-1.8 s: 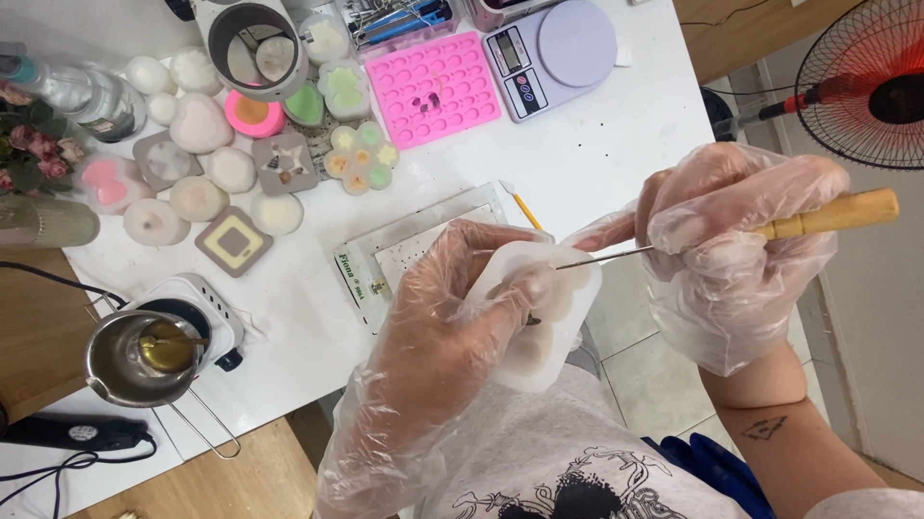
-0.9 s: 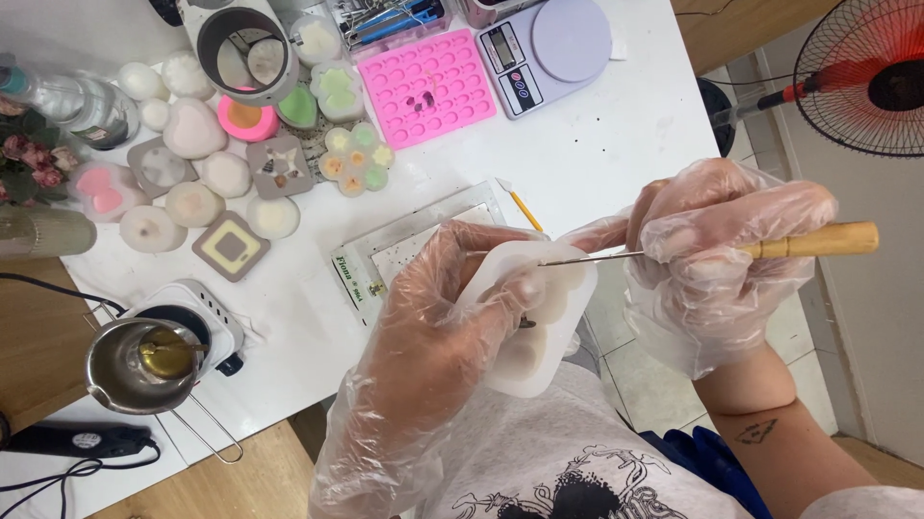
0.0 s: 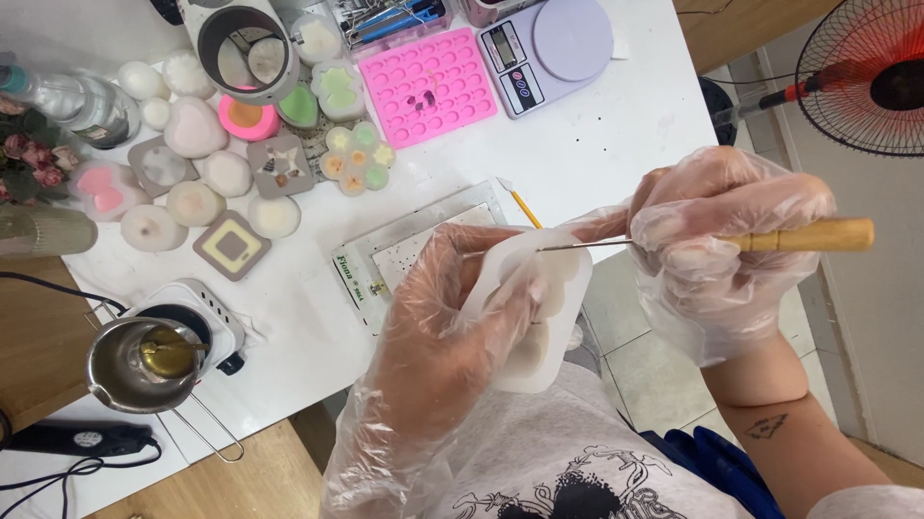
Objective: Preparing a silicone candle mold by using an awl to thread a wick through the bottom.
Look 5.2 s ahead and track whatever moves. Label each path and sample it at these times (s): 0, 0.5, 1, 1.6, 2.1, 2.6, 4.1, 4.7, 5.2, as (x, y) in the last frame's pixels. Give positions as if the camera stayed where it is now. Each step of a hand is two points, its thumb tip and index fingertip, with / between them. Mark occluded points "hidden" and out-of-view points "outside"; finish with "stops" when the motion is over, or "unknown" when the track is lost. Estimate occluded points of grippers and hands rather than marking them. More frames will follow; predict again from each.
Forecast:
translucent white silicone candle mold: (528, 310) (534, 311) (537, 307) (538, 304) (544, 305) (549, 307) (527, 285) (452, 286) (431, 287)
awl with wooden handle: (725, 242) (723, 226) (720, 217) (716, 223) (718, 253) (722, 267) (596, 320) (661, 458) (527, 219)
white candle wick with metal tab: hidden hidden hidden hidden hidden hidden hidden (469, 280) (438, 280)
left hand: (537, 285)/(522, 247) (541, 303)/(524, 241) (541, 294)/(523, 237) (543, 296)/(527, 235) (553, 306)/(528, 238) (560, 322)/(527, 241) (546, 305)/(498, 232) (459, 262)/(416, 221) (427, 296)/(383, 239)
right hand: (770, 212)/(670, 248) (679, 232)/(704, 206) (682, 222)/(684, 204) (682, 237)/(674, 213) (731, 227)/(685, 233) (768, 263)/(669, 257) (578, 346)/(571, 336) (655, 417)/(645, 407) (530, 100)/(522, 91)

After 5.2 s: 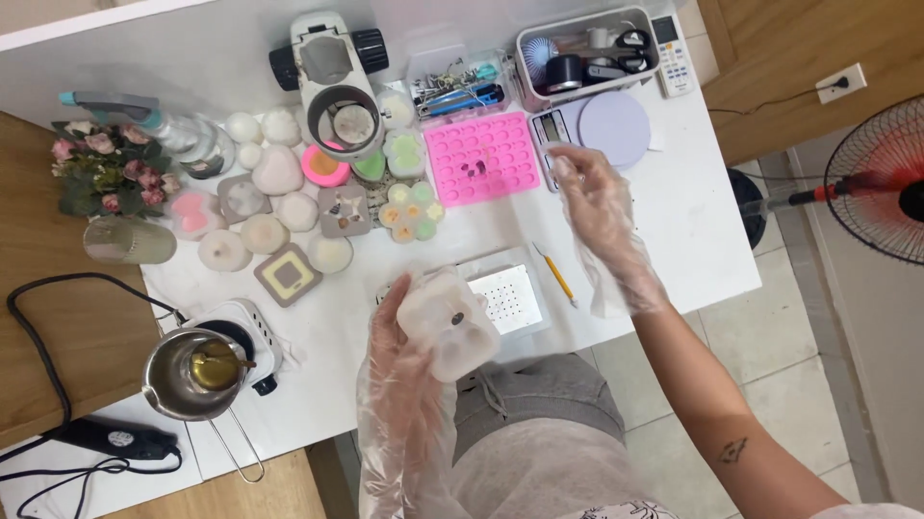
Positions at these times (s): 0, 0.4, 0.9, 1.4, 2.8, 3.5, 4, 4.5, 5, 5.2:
translucent white silicone candle mold: (449, 324) (485, 317) (493, 333) (527, 362) (611, 393) (601, 398) (607, 399) (593, 403) (579, 401) (575, 391)
awl with wooden handle: (546, 275) (502, 170) (467, 86) stops
white candle wick with metal tab: (456, 319) (490, 315) (493, 333) hidden hidden hidden hidden (614, 355) (583, 367) (572, 371)
left hand: (445, 332)/(412, 276) (490, 338)/(427, 259) (512, 340)/(458, 255) (535, 381)/(499, 271) (606, 405)/(573, 284) (597, 409)/(546, 291) (607, 401)/(608, 327) (577, 403)/(580, 344) (558, 403)/(568, 338) (552, 395)/(563, 333)
right hand: (556, 166)/(550, 157) (487, 84)/(474, 87) (530, 269)/(495, 237) (566, 323)/(539, 306) (658, 413)/(624, 347) (645, 361)/(645, 337) (625, 385)/(616, 360) (626, 312)/(620, 334) (591, 361)/(601, 352) (590, 348)/(590, 341)

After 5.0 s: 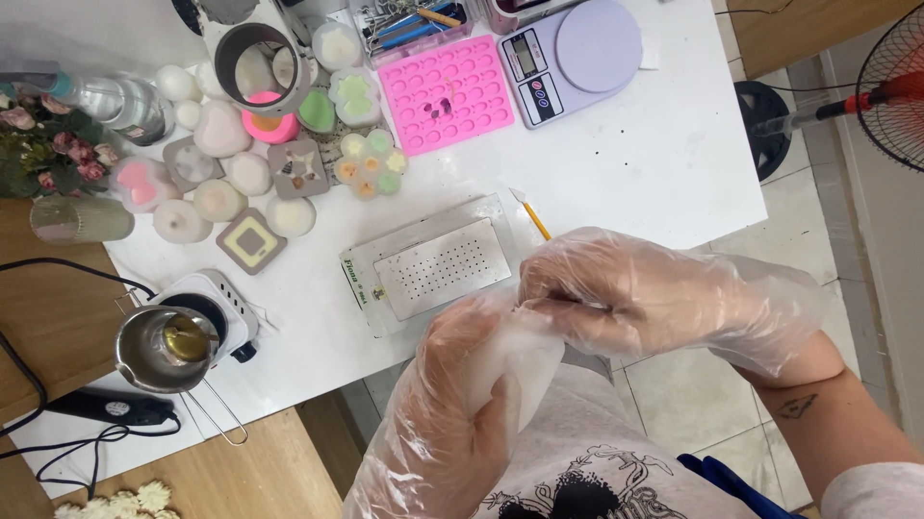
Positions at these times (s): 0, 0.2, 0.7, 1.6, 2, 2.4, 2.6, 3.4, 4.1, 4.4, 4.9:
translucent white silicone candle mold: (517, 369) (513, 358) (498, 380) (486, 341) (512, 389) (515, 392) (515, 391) (523, 380) (524, 372) (515, 365) (501, 349)
white candle wick with metal tab: (521, 332) (512, 336) (492, 345) (467, 314) (543, 331) (531, 337) (526, 339) (504, 349) (506, 342) (496, 337) (487, 330)
left hand: (501, 370)/(498, 302) (496, 361)/(491, 297) (482, 368)/(484, 311) (481, 332)/(464, 287) (509, 368)/(511, 322) (522, 368)/(520, 329) (518, 365)/(517, 323) (515, 360)/(500, 311) (517, 357)/(501, 304) (508, 350)/(492, 297) (491, 344)/(466, 291)
right hand: (540, 323)/(553, 313) (540, 309)/(543, 301) (544, 340)/(494, 297) (504, 250)/(486, 261) (577, 331)/(528, 293) (560, 365)/(542, 330) (538, 344)/(548, 324) (564, 335)/(533, 302) (547, 319)/(539, 300) (539, 310)/(525, 294) (530, 306)/(513, 287)

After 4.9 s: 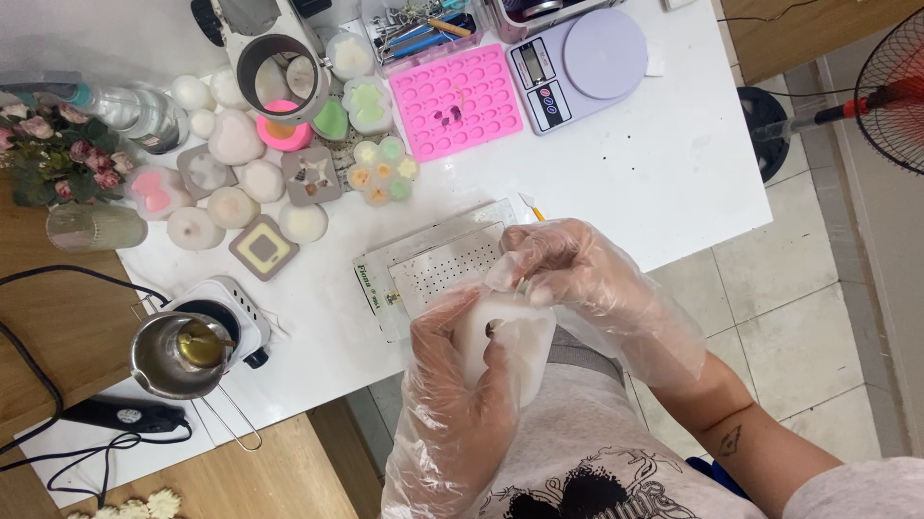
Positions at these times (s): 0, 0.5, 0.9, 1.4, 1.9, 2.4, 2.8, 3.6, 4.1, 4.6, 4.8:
translucent white silicone candle mold: (507, 346) (497, 297) (485, 284) (476, 281) (479, 289) (485, 291) (488, 292) (493, 297) stops
white candle wick with metal tab: (492, 329) (478, 287) hidden hidden hidden hidden hidden hidden hidden hidden hidden
left hand: (496, 342)/(472, 289) (539, 349)/(453, 242) (531, 316)/(427, 272) (537, 322)/(410, 260) (534, 343)/(409, 258) (537, 347)/(417, 260) (541, 348)/(416, 261) (549, 357)/(418, 265) stops
right hand: (534, 304)/(517, 287) (560, 257)/(567, 246) (489, 310)/(498, 276) (487, 298)/(500, 274) (496, 323)/(502, 287) (511, 323)/(508, 288) (511, 326)/(515, 293) (519, 339)/(523, 304) stops

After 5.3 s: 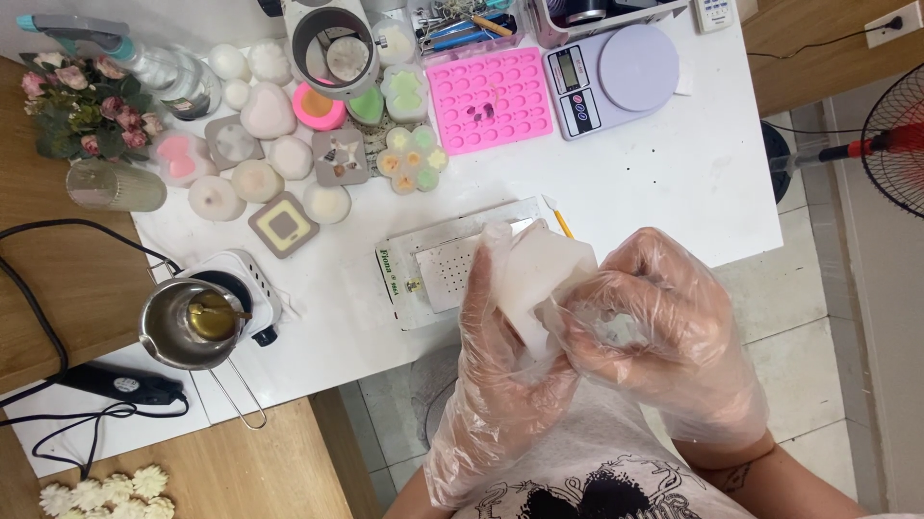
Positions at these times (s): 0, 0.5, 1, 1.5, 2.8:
translucent white silicone candle mold: (541, 288) (523, 268) (477, 268) (467, 261) (475, 261)
white candle wick with metal tab: hidden (532, 274) (482, 278) (473, 266) hidden
left hand: (586, 346)/(476, 259) (561, 321)/(462, 218) (510, 301)/(450, 231) (492, 293)/(436, 230) (477, 247)/(461, 208)
right hand: (556, 335)/(572, 285) (539, 306)/(553, 268) (548, 275)/(542, 238) (536, 252)/(535, 233) (534, 255)/(536, 241)

